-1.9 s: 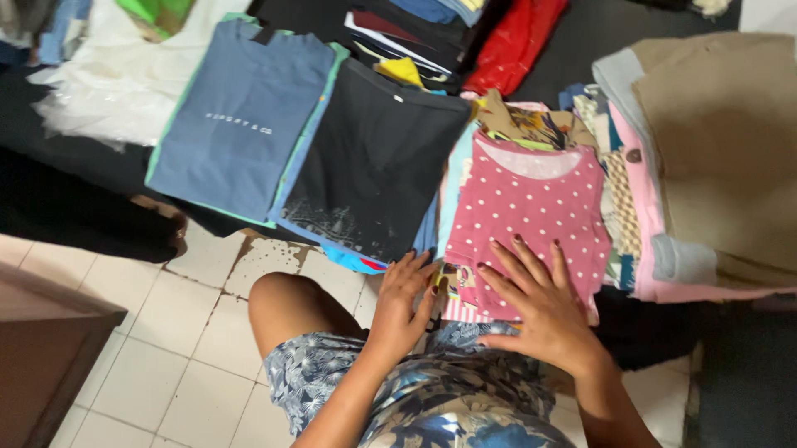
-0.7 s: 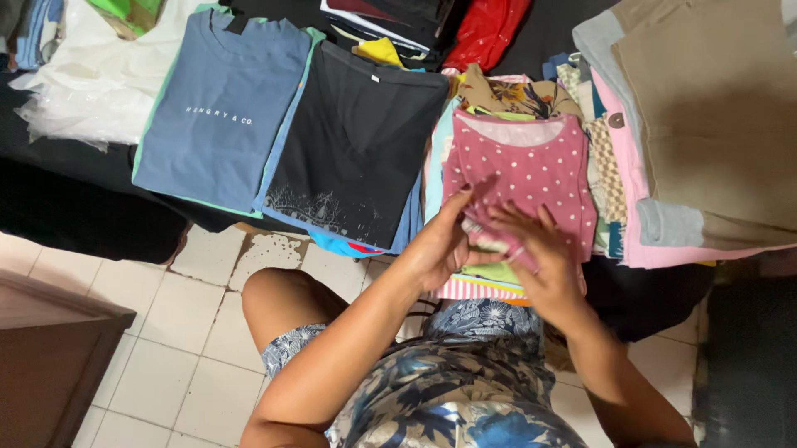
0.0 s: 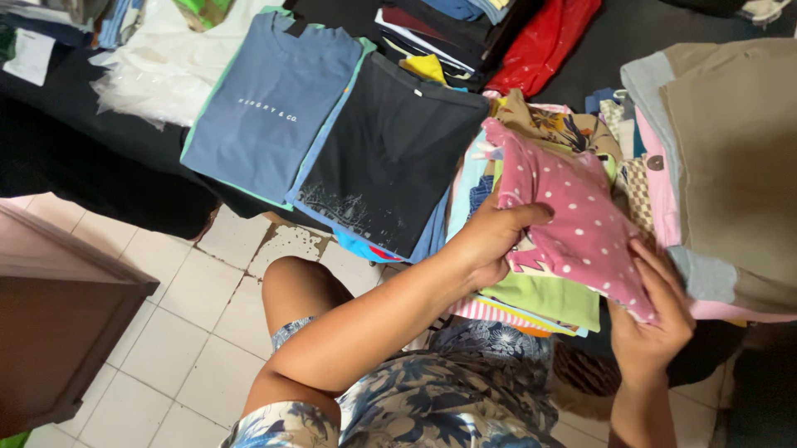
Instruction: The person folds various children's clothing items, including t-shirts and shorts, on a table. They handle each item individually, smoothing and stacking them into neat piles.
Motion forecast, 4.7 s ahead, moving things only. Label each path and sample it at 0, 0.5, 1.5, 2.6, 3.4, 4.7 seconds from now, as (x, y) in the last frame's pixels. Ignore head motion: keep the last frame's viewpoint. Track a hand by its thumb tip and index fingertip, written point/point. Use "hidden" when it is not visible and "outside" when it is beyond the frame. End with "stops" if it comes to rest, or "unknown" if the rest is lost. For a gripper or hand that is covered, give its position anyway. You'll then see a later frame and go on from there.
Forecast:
pink polka-dot shirt: (573, 224) (485, 124) (397, 130) stops
lime green egg-print shirt: (544, 289) (544, 289) (544, 289) (544, 289) (544, 289) (602, 182)
left hand: (547, 215)/(547, 185) (417, 101)/(429, 92) (349, 135)/(320, 95) (397, 150)/(384, 113) (470, 267)/(473, 230) (520, 290)/(526, 245)
right hand: (610, 276)/(632, 253) (574, 165)/(576, 132) (408, 222)/(401, 196) (409, 184)/(410, 130) (521, 284)/(521, 239) (631, 252)/(604, 232)

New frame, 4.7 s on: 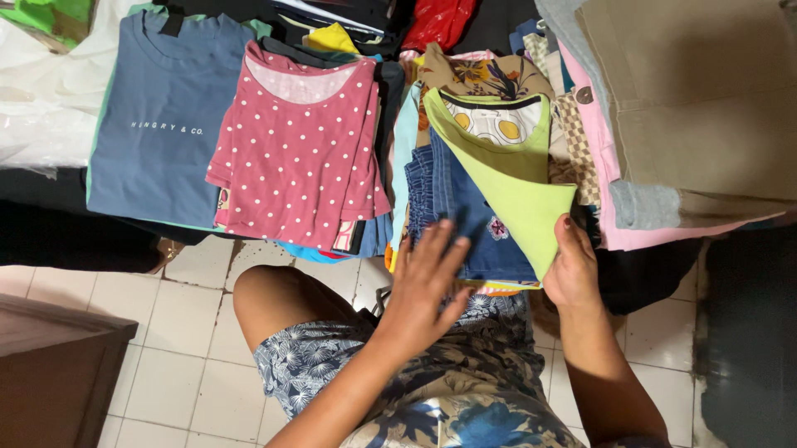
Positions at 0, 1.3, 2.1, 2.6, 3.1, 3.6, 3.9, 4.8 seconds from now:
lime green egg-print shirt: (504, 180) (424, 277) (365, 326) (270, 261) (210, 135) (190, 142) (176, 142) (178, 146)
left hand: (464, 291)/(460, 243) (404, 293)/(399, 232) (316, 340)/(313, 275) (203, 264)/(197, 204) (161, 149)/(143, 138) (128, 157)/(111, 156) (187, 158)/(160, 138) (306, 265)/(259, 249)
right hand: (569, 220)/(540, 203) (480, 310)/(462, 277) (439, 308)/(430, 246) (310, 237)/(293, 160) (227, 149)/(246, 97) (226, 172)/(218, 129) (221, 165)/(203, 123) (453, 254)/(439, 229)

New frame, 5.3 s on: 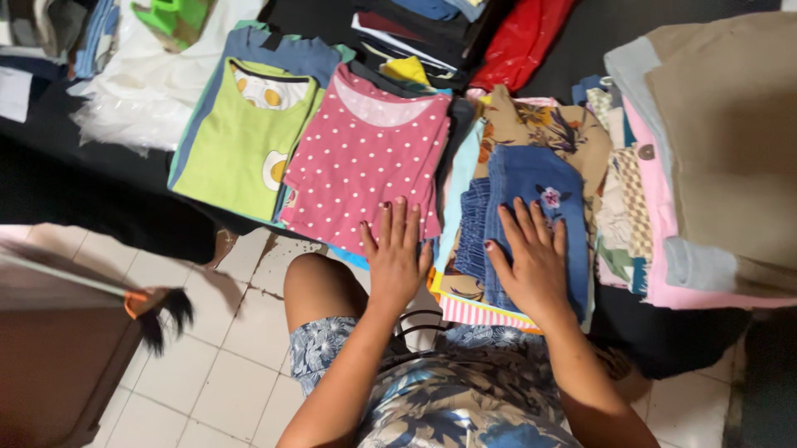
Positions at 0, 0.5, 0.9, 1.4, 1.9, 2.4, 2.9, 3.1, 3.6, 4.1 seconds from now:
left hand: (427, 243)/(413, 203) (430, 245)/(415, 209) (430, 261)/(414, 224) (383, 284)/(380, 261) (362, 274)/(352, 251) (364, 269)/(361, 244) (365, 260)/(365, 231) (362, 258)/(363, 229) (338, 225)/(336, 186) (336, 231)/(336, 195)
right hand: (489, 245)/(504, 209) (493, 245)/(504, 208) (492, 244)/(503, 207) (493, 244)/(502, 209) (492, 247)/(502, 211) (445, 281)/(438, 251) (438, 292)/(427, 264) (438, 293)/(427, 266) (430, 299)/(418, 273) (446, 229)/(432, 221)

